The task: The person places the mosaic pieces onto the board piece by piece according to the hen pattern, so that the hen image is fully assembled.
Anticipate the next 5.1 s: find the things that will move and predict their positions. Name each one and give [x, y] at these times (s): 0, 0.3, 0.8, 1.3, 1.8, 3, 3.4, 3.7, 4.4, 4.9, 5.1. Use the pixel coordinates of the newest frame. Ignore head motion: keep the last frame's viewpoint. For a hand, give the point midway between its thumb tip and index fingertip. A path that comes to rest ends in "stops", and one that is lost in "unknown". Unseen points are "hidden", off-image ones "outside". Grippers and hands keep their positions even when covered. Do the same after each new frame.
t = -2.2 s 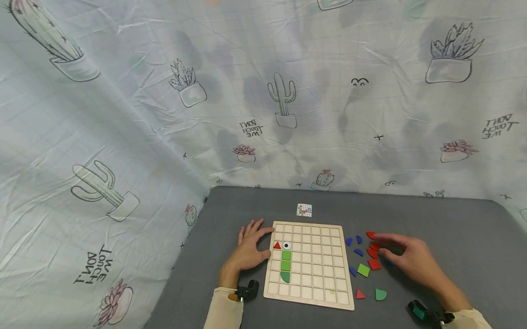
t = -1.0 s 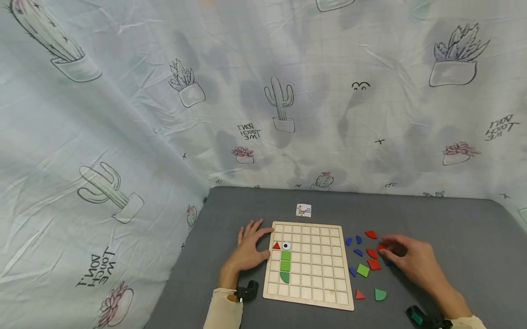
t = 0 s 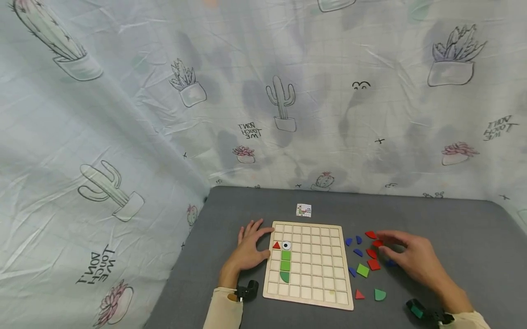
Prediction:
red quarter-circle piece: [378, 243] [352, 238] [306, 229] [287, 233] [285, 237] stops
right hand: [376, 245] [352, 239] [305, 230] [284, 234] [280, 236] [329, 258] [379, 273] [388, 277] [373, 266] stops

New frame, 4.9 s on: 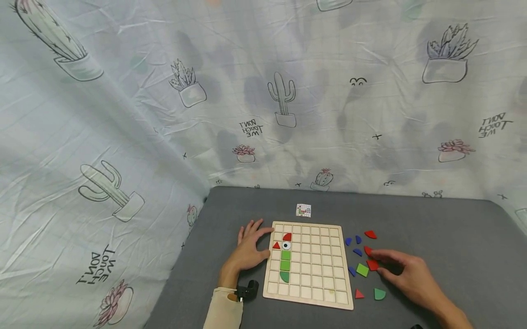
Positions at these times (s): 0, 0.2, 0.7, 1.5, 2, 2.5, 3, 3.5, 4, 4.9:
red square piece: [373, 265] [373, 265] [377, 265] [346, 260] [320, 264] [309, 264] [307, 267] stops
right hand: [374, 265] [375, 265] [380, 265] [348, 260] [321, 264] [309, 264] [305, 267] [305, 268] [307, 266] [375, 262]

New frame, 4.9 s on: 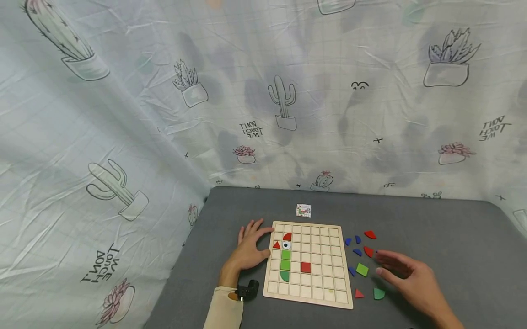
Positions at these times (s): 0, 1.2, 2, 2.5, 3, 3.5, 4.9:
red quarter-circle piece: [368, 251] [370, 249] [328, 258] [300, 262] [296, 264] stops
right hand: [375, 262] [369, 251] [329, 257] [299, 264] [292, 266] [290, 266] [377, 247]

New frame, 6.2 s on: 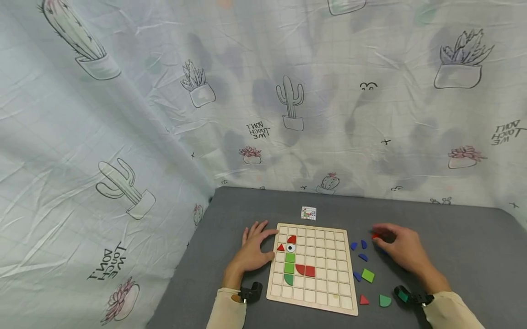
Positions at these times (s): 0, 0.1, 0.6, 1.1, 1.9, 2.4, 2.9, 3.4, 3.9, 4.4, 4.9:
red quarter-circle piece: [375, 237] [375, 237] [375, 238] [370, 251] [336, 269] [322, 271] stops
right hand: [373, 237] [371, 238] [371, 239] [365, 251] [329, 272] [316, 275] [317, 272] [333, 277] [384, 291] [384, 290] [369, 278]

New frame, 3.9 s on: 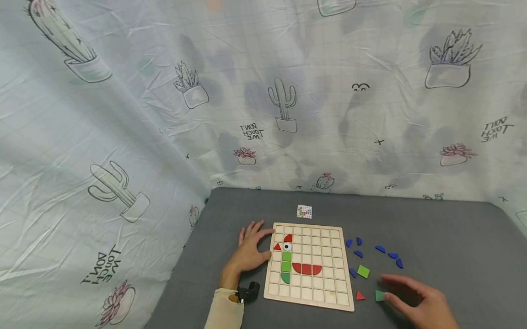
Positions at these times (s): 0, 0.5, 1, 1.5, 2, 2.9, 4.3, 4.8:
light green square piece: [363, 271] [363, 271] [363, 271] [362, 271] [356, 267] [299, 280] stops
right hand: [379, 288] [378, 286] [364, 276] [363, 274] [357, 269] [298, 282] [325, 289] [372, 292]

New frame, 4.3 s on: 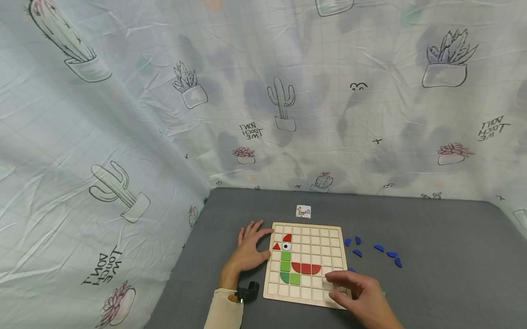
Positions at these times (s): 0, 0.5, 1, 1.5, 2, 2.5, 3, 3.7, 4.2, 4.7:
green quarter-circle piece: [379, 294] [379, 294] [379, 294] [379, 293] [375, 293] [344, 286] [317, 281] [306, 280] stops
right hand: [325, 287] [371, 290] [378, 293] [374, 295] [371, 294] [340, 288] [311, 285] [301, 286] [300, 284] [326, 289]

